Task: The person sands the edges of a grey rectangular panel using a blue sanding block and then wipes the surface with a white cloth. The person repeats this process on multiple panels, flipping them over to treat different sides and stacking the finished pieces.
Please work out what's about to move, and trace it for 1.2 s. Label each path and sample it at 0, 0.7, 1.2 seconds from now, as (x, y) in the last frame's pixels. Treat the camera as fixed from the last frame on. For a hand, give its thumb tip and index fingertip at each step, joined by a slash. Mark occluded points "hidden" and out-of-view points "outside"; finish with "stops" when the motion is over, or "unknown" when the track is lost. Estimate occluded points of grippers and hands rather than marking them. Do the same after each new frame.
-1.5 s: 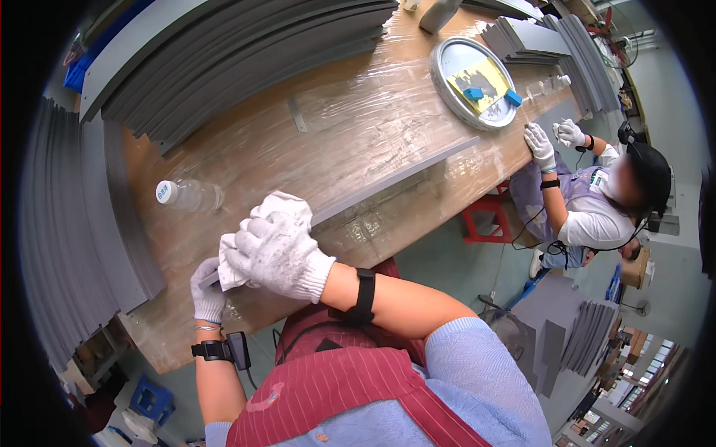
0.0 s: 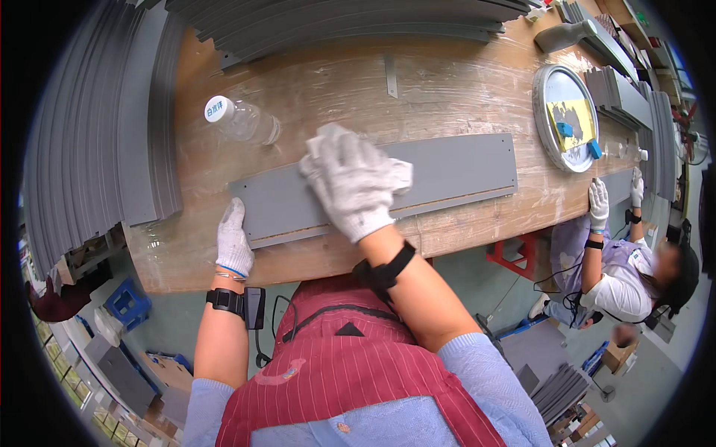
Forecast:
white cloth: (364, 165) (546, 175) (547, 190)
left hand: (237, 199)/(247, 194) (240, 199)/(243, 195) (270, 127)/(231, 103)
right hand: (319, 170)/(334, 144) (543, 169)/(555, 162) (383, 79)/(387, 75)

